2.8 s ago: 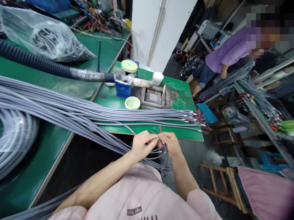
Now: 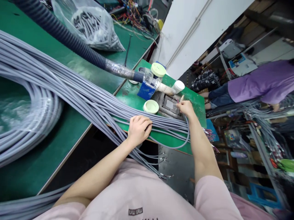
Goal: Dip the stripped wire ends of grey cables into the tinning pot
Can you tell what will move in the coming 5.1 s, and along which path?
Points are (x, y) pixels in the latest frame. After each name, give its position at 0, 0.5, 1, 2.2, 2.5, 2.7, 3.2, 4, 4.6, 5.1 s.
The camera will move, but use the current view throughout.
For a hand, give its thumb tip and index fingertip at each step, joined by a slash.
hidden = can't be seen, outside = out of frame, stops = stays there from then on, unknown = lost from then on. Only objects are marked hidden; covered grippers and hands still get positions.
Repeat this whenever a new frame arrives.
grey cable with stripped wire ends: (187, 136) (187, 135) (187, 135) (179, 163) (180, 165) (182, 164) (179, 164) (176, 181) (168, 177) (165, 170)
left hand: (151, 124)/(153, 123) (151, 124)/(153, 123) (151, 124)/(152, 123) (173, 141)/(171, 135) (172, 138)/(170, 137) (173, 138)/(173, 138) unknown
right hand: (177, 104)/(178, 108) (175, 105)/(176, 108) (176, 105)/(176, 108) (175, 135)/(175, 142) (176, 139)/(173, 143) (178, 145)/(172, 138) (180, 147)/(178, 139) (188, 150)/(181, 154) (182, 151)/(175, 147) (177, 141)/(173, 141)

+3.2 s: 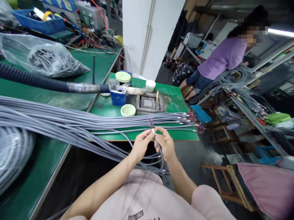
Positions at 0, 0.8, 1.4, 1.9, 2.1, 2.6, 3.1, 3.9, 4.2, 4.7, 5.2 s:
grey cable with stripped wire ends: (160, 150) (158, 165) (151, 165) (148, 160) (145, 157) (148, 148) (147, 147) (147, 152) (148, 153) (149, 151) (146, 147)
right hand: (156, 135)/(155, 129) (162, 134)/(159, 141) (158, 138)/(154, 137) (153, 131)/(151, 132) (154, 132)/(151, 128) (148, 140)/(141, 136) (149, 134)/(144, 133) (139, 125)/(142, 126) (138, 126)/(141, 126) (138, 124)/(141, 127) (144, 133)/(140, 127)

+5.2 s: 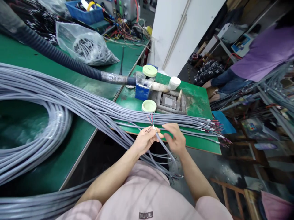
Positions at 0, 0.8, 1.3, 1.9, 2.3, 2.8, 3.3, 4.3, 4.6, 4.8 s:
grey cable with stripped wire ends: (167, 149) (194, 113) (188, 106) (197, 102) (198, 101) (194, 102) (199, 132) (176, 166) (170, 164) (169, 153)
left hand: (157, 130)/(159, 131) (140, 117)/(141, 114) (140, 117)/(142, 115) (140, 117)/(142, 116) (141, 117)/(143, 116) (141, 117)/(143, 116) (144, 119)/(146, 118) (167, 138)/(164, 148) (167, 138)/(160, 149) (170, 140)/(165, 150)
right hand: (165, 133)/(163, 126) (166, 96)/(162, 97) (156, 92)/(155, 96) (171, 87)/(169, 90) (182, 88)/(180, 92) (179, 89)/(178, 93) (183, 113)/(179, 109) (169, 158)/(167, 155) (172, 150)/(167, 145) (166, 150)/(165, 158)

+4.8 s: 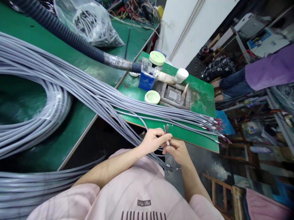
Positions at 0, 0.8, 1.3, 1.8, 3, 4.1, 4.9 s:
grey cable with stripped wire ends: (169, 147) (174, 151) (175, 150) (174, 150) (179, 147) (190, 129) (167, 141)
left hand: (172, 134)/(165, 143) (170, 129)/(165, 131) (168, 128)/(164, 130) (166, 126)/(164, 128) (163, 123)/(162, 123) (151, 113)/(152, 111) (167, 129)/(164, 134)
right hand: (166, 143)/(164, 150) (165, 136)/(166, 136) (167, 128)/(167, 129) (166, 128)/(164, 124) (171, 118)/(171, 122) (177, 93)/(178, 96) (159, 121)/(161, 126)

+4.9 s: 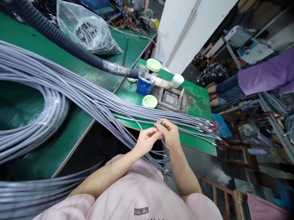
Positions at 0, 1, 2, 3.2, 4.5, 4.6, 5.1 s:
grey cable with stripped wire ends: (164, 144) (165, 150) (166, 151) (165, 148) stops
left hand: (163, 132)/(161, 137) (165, 135)/(161, 142) (166, 138)/(164, 144) (157, 130)/(155, 130) stops
right hand: (156, 124)/(158, 129) (157, 127)/(164, 134) (158, 130)/(163, 136) (155, 133)/(161, 139) (156, 130)/(157, 139) stops

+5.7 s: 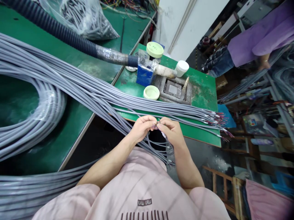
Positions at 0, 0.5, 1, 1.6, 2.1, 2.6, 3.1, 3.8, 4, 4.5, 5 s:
left hand: (158, 122)/(156, 124) (159, 123)/(157, 124) (160, 125)/(158, 126) (160, 125)/(158, 127) (159, 123)/(158, 125) (160, 124)/(158, 125) (160, 124)/(158, 126) (159, 121)/(157, 124) (160, 123)/(159, 124) (161, 125)/(159, 127) (163, 127)/(160, 129)
right hand: (157, 125)/(159, 131) (158, 125)/(161, 130) (158, 128)/(162, 132) (159, 129)/(163, 132) (158, 127)/(159, 131) (160, 126)/(162, 126) (160, 125)/(162, 127) (160, 125)/(161, 127) (161, 125)/(162, 129) (161, 126)/(162, 130) (163, 130)/(163, 133)

